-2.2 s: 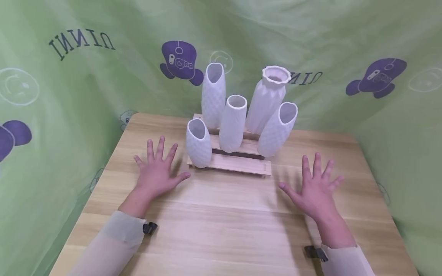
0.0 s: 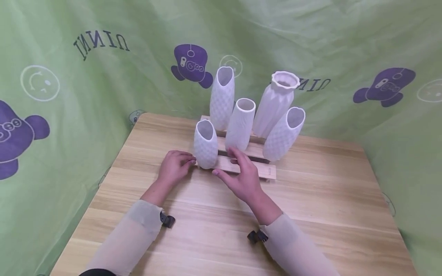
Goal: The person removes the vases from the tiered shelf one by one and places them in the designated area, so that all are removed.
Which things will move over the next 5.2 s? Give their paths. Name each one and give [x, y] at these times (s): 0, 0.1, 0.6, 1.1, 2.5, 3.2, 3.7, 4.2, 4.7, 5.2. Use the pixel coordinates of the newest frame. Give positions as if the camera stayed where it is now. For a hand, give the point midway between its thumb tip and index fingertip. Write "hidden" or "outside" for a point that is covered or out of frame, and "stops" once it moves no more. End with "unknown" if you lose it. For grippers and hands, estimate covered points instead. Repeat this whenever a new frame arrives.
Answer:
short white diamond-pattern vase: [206, 145] [206, 145] [206, 145] [206, 145] [225, 157] [247, 162] [267, 164] [279, 165] [291, 165] [299, 164]
right hand: [222, 160] [219, 159] [207, 151] [207, 149] [224, 163] [247, 169] [266, 172] [279, 172] [291, 172] [299, 170]

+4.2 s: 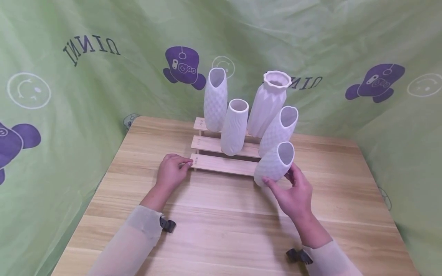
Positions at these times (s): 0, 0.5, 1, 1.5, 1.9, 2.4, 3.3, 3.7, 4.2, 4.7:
short white diamond-pattern vase: [274, 165] [283, 163] [290, 160] [295, 156] [298, 152] [301, 148] [304, 149] [304, 150] [313, 146] [313, 146]
right hand: [275, 171] [287, 171] [295, 168] [299, 163] [301, 158] [302, 155] [302, 156] [306, 156] [307, 156] [300, 154]

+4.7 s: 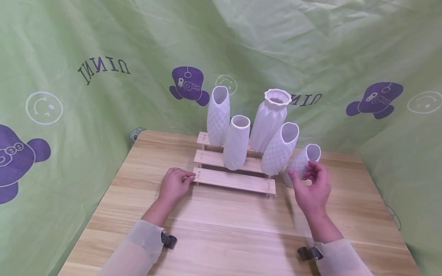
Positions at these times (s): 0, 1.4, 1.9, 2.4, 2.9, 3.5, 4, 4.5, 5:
tall white diamond-pattern vase: [280, 150] [280, 149] [280, 149] [281, 152] [285, 157] [289, 162] [295, 166] [300, 170] [308, 174]
right hand: [302, 168] [278, 158] [278, 156] [279, 159] [283, 165] [287, 170] [293, 175] [299, 179] [306, 183]

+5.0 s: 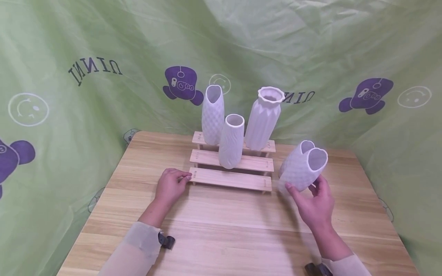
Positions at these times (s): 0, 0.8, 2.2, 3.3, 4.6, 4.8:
tall white diamond-pattern vase: [303, 171] [312, 175] [323, 171] stops
right hand: [301, 179] [311, 182] [323, 176] [323, 174] [326, 178] [324, 178]

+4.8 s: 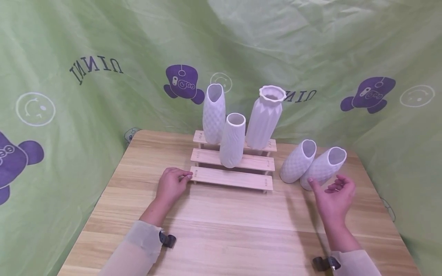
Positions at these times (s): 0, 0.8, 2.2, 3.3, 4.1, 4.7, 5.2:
right hand: [325, 178] [304, 173] [261, 160] [236, 151] [231, 149] [232, 152] [237, 156]

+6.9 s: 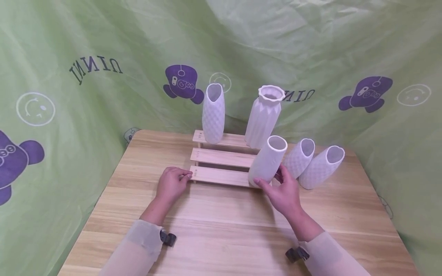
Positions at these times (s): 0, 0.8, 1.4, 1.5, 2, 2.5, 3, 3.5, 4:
white round-mouthed tapered vase: [267, 162] [276, 167] [289, 171] [292, 172] [296, 175] stops
right hand: [264, 172] [274, 177] [286, 181] [288, 182] [293, 184] [294, 185] [294, 186] [298, 186] [304, 187]

